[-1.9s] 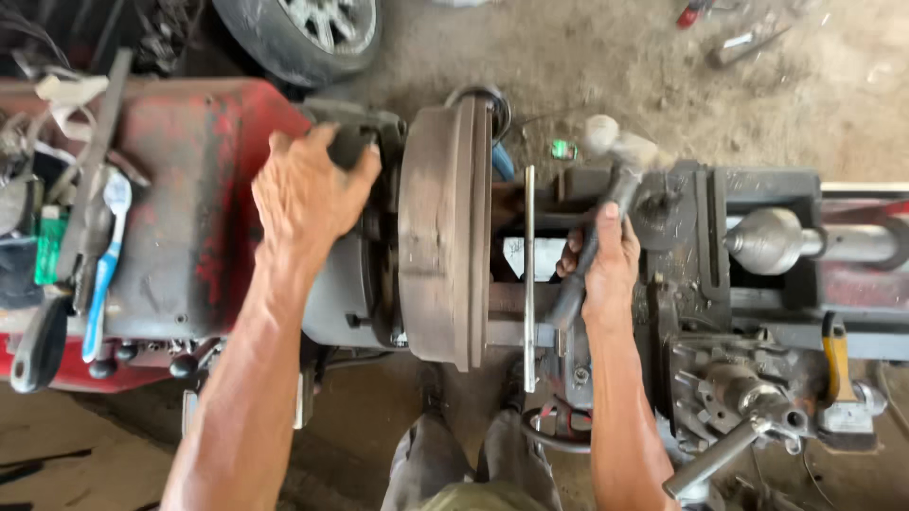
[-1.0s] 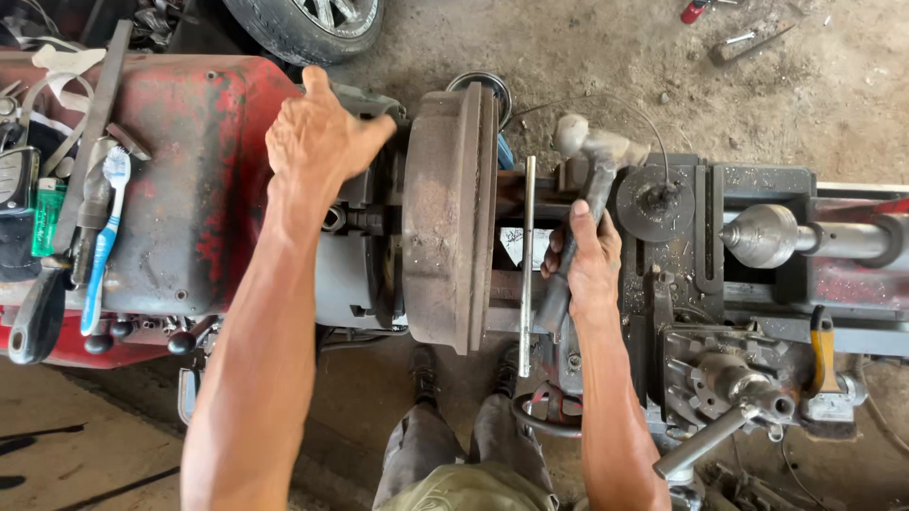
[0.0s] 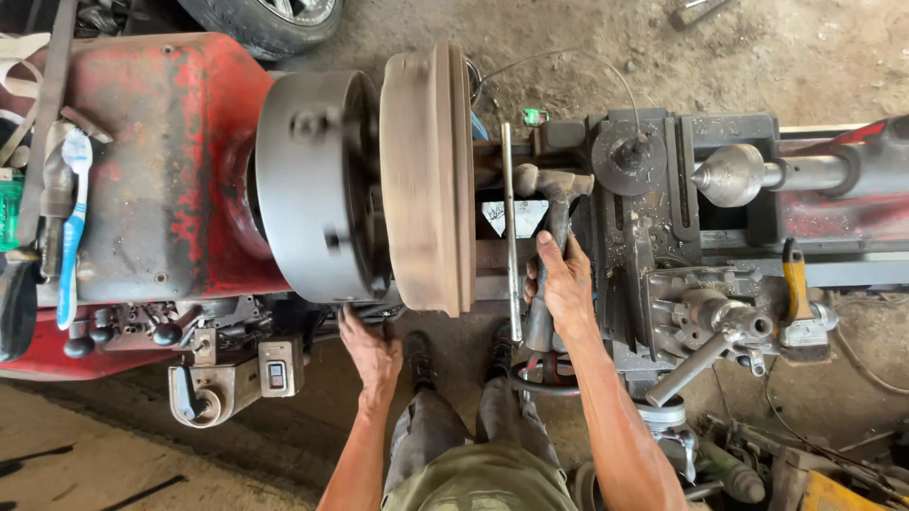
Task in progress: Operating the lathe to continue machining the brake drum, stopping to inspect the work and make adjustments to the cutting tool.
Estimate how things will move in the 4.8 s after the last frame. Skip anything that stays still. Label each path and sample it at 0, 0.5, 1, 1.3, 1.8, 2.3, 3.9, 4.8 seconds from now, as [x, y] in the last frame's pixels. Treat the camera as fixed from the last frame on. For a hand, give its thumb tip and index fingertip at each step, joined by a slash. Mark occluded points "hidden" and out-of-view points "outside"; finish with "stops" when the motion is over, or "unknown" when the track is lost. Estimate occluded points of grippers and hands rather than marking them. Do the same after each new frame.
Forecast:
ball-peen hammer with metal handle: [554, 236] [557, 220] [568, 187] [563, 175] [668, 124] [518, 133] [557, 193] [545, 244]
left hand: [389, 325]/[348, 304] [251, 61]/[233, 44] [366, 209]/[278, 160] [347, 73]/[284, 67] [358, 78]/[304, 75] [351, 85]/[301, 83] [294, 131]/[252, 115] unknown
right hand: [542, 230]/[537, 249] [546, 212]/[545, 231] [556, 180]/[556, 203] [555, 168]/[551, 193] [676, 119]/[638, 129] [503, 130]/[501, 150] [540, 193]/[544, 211] [538, 233]/[557, 237]

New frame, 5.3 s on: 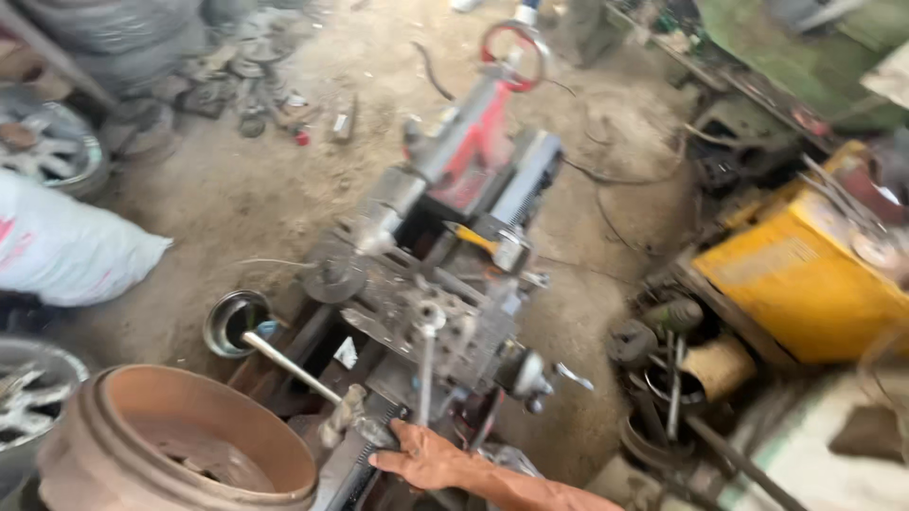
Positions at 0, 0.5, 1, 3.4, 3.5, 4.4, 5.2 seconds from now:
ball-peen hammer with metal handle: [381, 436] outside outside hidden [383, 302] [353, 344] [360, 344]
rusty brake drum: hidden hidden hidden [215, 472] [184, 486] [151, 495] [202, 451]
right hand: [372, 457]/[400, 451] outside outside unknown

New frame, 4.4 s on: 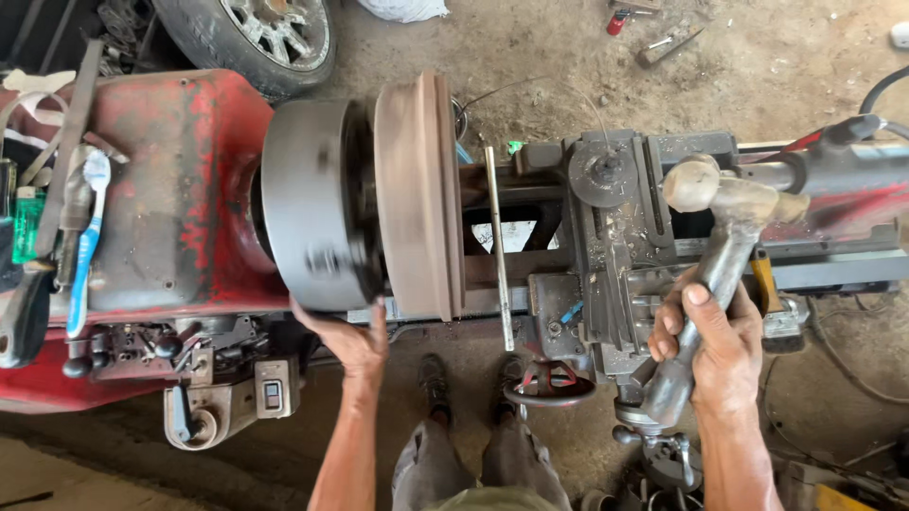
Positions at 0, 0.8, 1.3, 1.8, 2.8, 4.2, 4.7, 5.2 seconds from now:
ball-peen hammer with metal handle: [717, 277] [720, 282] [721, 280] [723, 279] [559, 153] [540, 362] [545, 366] [546, 264]
left hand: [381, 299]/[292, 297] [367, 385]/[337, 366] [328, 341]/[293, 328] [252, 224]/[205, 193] [350, 125]/[318, 97] [352, 104]/[291, 100] [387, 335]/[352, 313] [286, 74]/[273, 100]
right hand: [690, 291]/[683, 289] [694, 291]/[687, 292] [698, 291]/[689, 292] [700, 289]/[691, 290] [543, 149]/[542, 159] [515, 374]/[527, 376] [522, 372]/[531, 372] [519, 272]/[529, 271]

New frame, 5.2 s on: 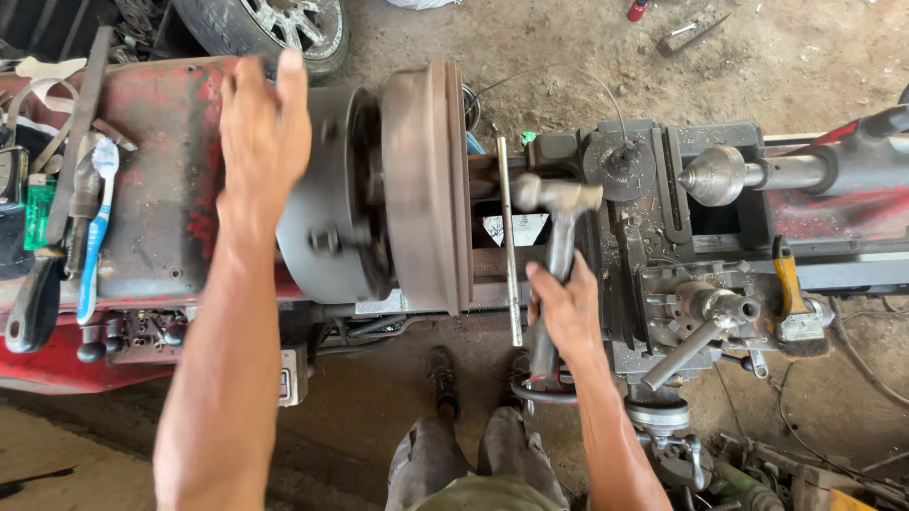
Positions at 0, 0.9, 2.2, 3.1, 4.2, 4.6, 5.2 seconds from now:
ball-peen hammer with metal handle: [558, 258] [634, 136] [542, 305] [542, 305] [579, 225] [658, 278] [775, 265]
left hand: [290, 57]/[278, 85] [355, 106]/[316, 94] [356, 120]/[285, 102] [312, 316]/[294, 297] [361, 331]/[329, 314] [248, 127]/[202, 92] [356, 136]/[285, 97]
right hand: [529, 266]/[540, 265] [611, 126]/[613, 140] [517, 316]/[531, 317] [518, 320]/[524, 318] [546, 235]/[561, 231] [615, 303]/[607, 291] [761, 284]/[710, 286]

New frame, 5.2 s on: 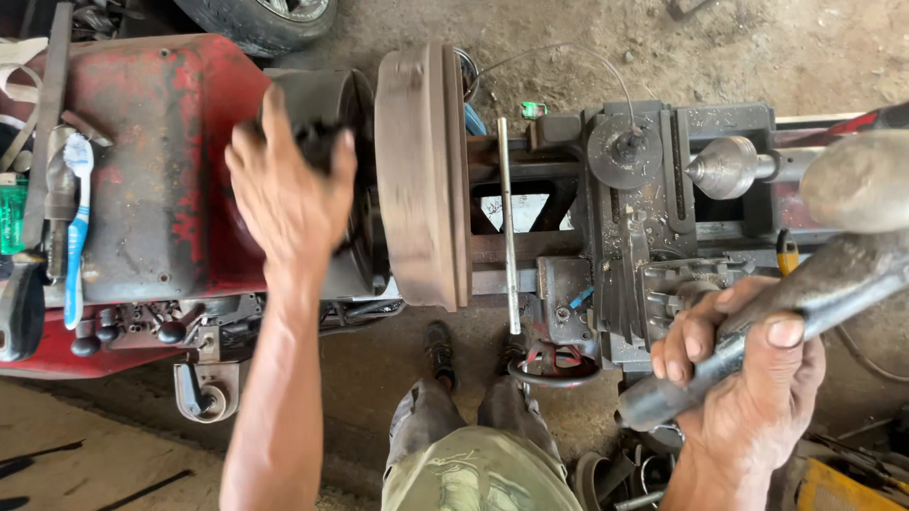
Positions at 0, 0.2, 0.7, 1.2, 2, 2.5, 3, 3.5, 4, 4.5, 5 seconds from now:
ball-peen hammer with metal handle: [795, 301] [757, 265] [633, 173] [745, 151] [548, 264] [555, 352] [557, 349] [573, 235] [713, 123] [539, 134] [549, 251]
left hand: [349, 131]/[270, 90] [357, 250]/[276, 221] [363, 67]/[318, 69] [352, 109]/[294, 75] [352, 86]/[281, 79] [370, 267]/[266, 257] [360, 317]/[339, 304] [341, 29]/[291, 45] [353, 104]/[296, 78] [353, 114]/[293, 86] [367, 213]/[249, 189]
right hand: [780, 326]/[723, 313] [739, 292]/[696, 279] [637, 166]/[599, 189] [775, 141]/[733, 136] [521, 271]/[528, 273] [531, 354]/[539, 363] [532, 353]/[539, 351] [553, 227]/[546, 240] [706, 109]/[685, 125] [507, 145]/[519, 147] [517, 260]/[527, 262]

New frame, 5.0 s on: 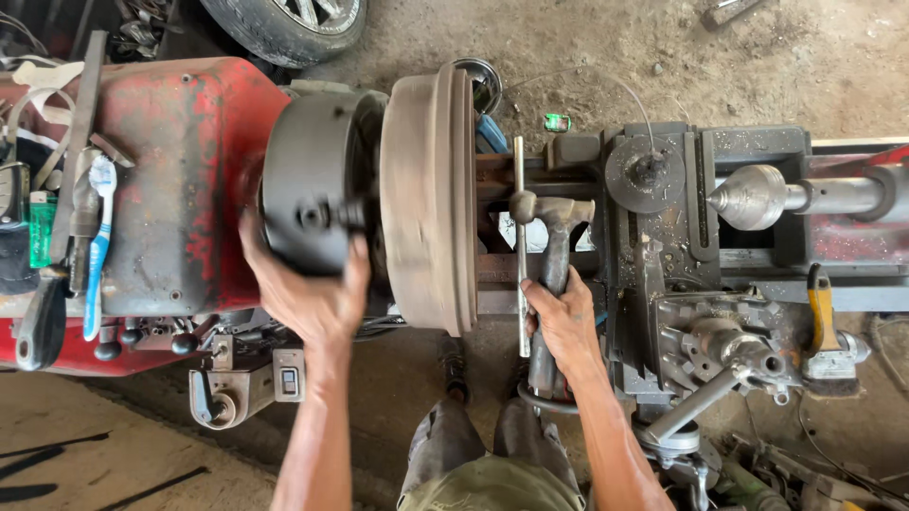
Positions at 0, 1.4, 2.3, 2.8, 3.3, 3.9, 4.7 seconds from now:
ball-peen hammer with metal handle: [554, 277] [611, 442] [596, 443] [592, 442] [592, 443] [600, 449] [572, 447]
round grey lathe chuck: [324, 199] [376, 190] [364, 191] [358, 195] [336, 214] [341, 205] [363, 190]
rusty brake drum: [429, 200] [456, 201] [466, 186] [465, 190] [441, 209] [435, 209] [466, 184]
left hand: [367, 238]/[253, 213] [387, 55]/[327, 54] [423, 360]/[392, 337] [403, 369]/[372, 346] [366, 361]/[334, 342] [339, 118]/[296, 100] [390, 361]/[356, 342]
right hand: [521, 286]/[532, 287] [585, 466]/[602, 468] [570, 461]/[584, 465] [567, 458]/[578, 462] [568, 457]/[578, 460] [572, 474]/[601, 454] [547, 467]/[560, 469]

